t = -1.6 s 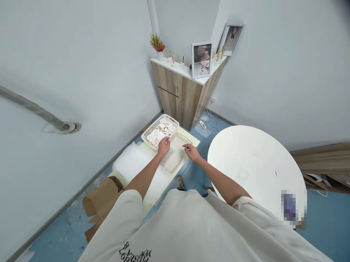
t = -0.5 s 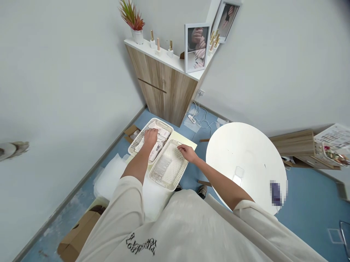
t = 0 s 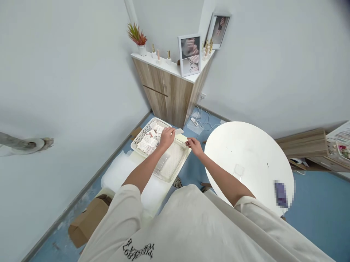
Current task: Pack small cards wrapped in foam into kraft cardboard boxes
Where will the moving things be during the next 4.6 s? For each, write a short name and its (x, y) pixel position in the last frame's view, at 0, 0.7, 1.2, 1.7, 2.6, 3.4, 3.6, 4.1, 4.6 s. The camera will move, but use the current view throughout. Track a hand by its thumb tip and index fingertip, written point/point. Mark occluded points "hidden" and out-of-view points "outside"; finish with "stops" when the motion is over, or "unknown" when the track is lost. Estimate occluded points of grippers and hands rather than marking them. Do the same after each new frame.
small printed card: (178, 131) (238, 170) (238, 179) (236, 178) (240, 176) hidden hidden hidden (230, 172)
clear plastic case: (238, 172) (238, 172) (238, 172) (238, 172) (244, 174) (239, 174) (238, 174) (229, 172) (229, 172)
left hand: (174, 131)/(177, 130) (239, 170)/(243, 168) (237, 180)/(236, 173) (237, 177)/(235, 171) (241, 173)/(243, 168) (233, 186)/(240, 182) (233, 187)/(239, 181) (229, 190)/(232, 180) (219, 193)/(222, 181)
right hand: (190, 140)/(187, 140) (248, 174)/(246, 169) (252, 185)/(249, 181) (248, 183)/(245, 179) (255, 175)/(253, 171) (245, 190)/(242, 179) (242, 189)/(240, 178) (240, 189)/(237, 179) (230, 186)/(226, 177)

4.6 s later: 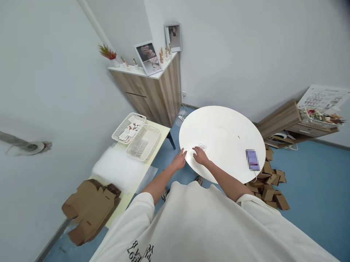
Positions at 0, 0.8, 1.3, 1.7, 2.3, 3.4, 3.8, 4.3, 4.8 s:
white foam sheet: hidden (114, 168) (114, 168) (114, 168) (109, 171) (119, 170) (115, 172) (145, 163) (180, 149)
left hand: (185, 161)/(187, 152) (134, 187)/(135, 178) (132, 187)/(134, 178) (132, 183)/(134, 180) (128, 184)/(130, 183) (129, 180)/(131, 179) (125, 183)/(129, 180) (149, 177)/(154, 174) (188, 162)/(191, 162)
right hand: (194, 154)/(192, 149) (147, 181)/(145, 177) (144, 182)/(143, 178) (144, 183)/(143, 179) (132, 172)/(136, 166) (147, 178)/(148, 170) (128, 164)/(133, 162) (149, 155)/(154, 151) (196, 147)/(195, 146)

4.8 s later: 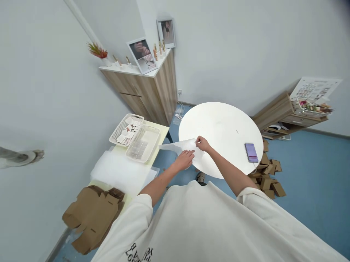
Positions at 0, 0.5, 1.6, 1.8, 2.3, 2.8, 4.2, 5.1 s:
clear plastic case: (202, 145) (202, 145) (204, 144) (203, 145) (219, 148) (219, 147) hidden hidden
white foam sheet: (181, 147) (213, 141) (218, 143) (218, 143) (218, 143) (218, 143) (218, 141) (214, 141)
left hand: (191, 160)/(194, 159) (213, 152)/(214, 151) (201, 146)/(205, 143) (201, 146)/(204, 143) (218, 151)/(220, 147) (220, 151)/(220, 146) (215, 148)/(220, 145) (214, 147)/(219, 143)
right hand: (197, 144)/(196, 143) (226, 147)/(224, 142) (224, 157)/(222, 152) (225, 159)/(222, 154) (225, 162)/(223, 157) (226, 158)/(224, 158) (228, 146)/(227, 144) (217, 145)/(216, 145)

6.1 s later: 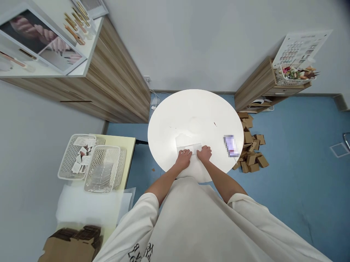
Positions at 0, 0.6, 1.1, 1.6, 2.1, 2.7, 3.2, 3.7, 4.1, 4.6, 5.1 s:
white foam sheet: (190, 144) (185, 145) (184, 147) (184, 146) (188, 143) (188, 144) (189, 146) (188, 147) (188, 146) (181, 145) (164, 142)
left hand: (187, 159)/(192, 153) (184, 162)/(191, 155) (180, 158)/(178, 151) (181, 153)/(180, 153) (188, 153)/(188, 152) (185, 155)/(188, 149) (187, 158)/(189, 149) (185, 151)/(184, 148) (185, 159)/(186, 149) (180, 158)/(179, 147) (160, 156)/(161, 145)
right hand: (199, 150)/(202, 148) (194, 152)/(193, 148) (192, 154)/(190, 148) (191, 154)/(189, 147) (193, 155)/(189, 148) (192, 156)/(190, 149) (195, 160)/(191, 151) (191, 151)/(191, 148) (192, 149)/(192, 147) (184, 153)/(184, 147) (166, 152)/(166, 144)

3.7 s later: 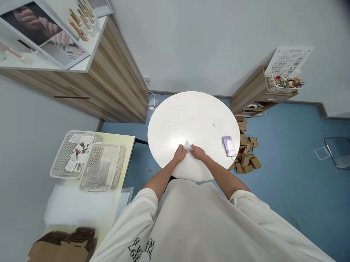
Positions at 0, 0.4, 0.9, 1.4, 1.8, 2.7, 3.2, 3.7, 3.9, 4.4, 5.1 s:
white foam sheet: (188, 146) (188, 146) (181, 145) (164, 142) stops
kraft cardboard box blank: (59, 252) (59, 252) (59, 252) (59, 252) (59, 252) (59, 252) (59, 252) (75, 244) (77, 242) (74, 244) (45, 260)
left hand: (186, 150)/(184, 147) (185, 158)/(186, 148) (180, 157)/(179, 146) (160, 155)/(162, 144) (159, 154)/(161, 144) (160, 203)/(158, 191) (116, 246)/(113, 236) outside outside outside outside
right hand: (191, 150)/(191, 148) (192, 149)/(191, 146) (184, 152)/(184, 146) (166, 151)/(166, 143) (167, 153)/(168, 145) (175, 194)/(172, 188) (132, 227)/(128, 221) outside outside outside outside

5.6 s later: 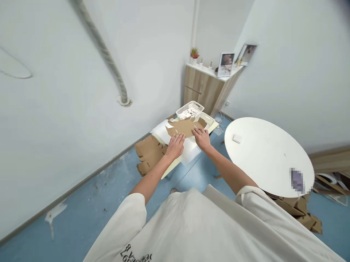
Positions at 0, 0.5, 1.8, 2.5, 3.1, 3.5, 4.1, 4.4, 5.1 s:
kraft cardboard box blank: (186, 129) (251, 135) (268, 144) stops
left hand: (182, 146)/(187, 134) (241, 149)/(249, 140) (253, 152)/(257, 153) (259, 154)/(262, 152) (259, 153)/(263, 151) (259, 153)/(262, 152) (251, 145)/(253, 140) (253, 146)/(254, 144) (254, 151)/(256, 150)
right hand: (196, 135)/(191, 129) (256, 146)/(251, 138) (268, 160)/(263, 158) (268, 158)/(263, 157) (279, 149)/(273, 149) (267, 153)/(269, 149) (264, 157)/(268, 148) stops

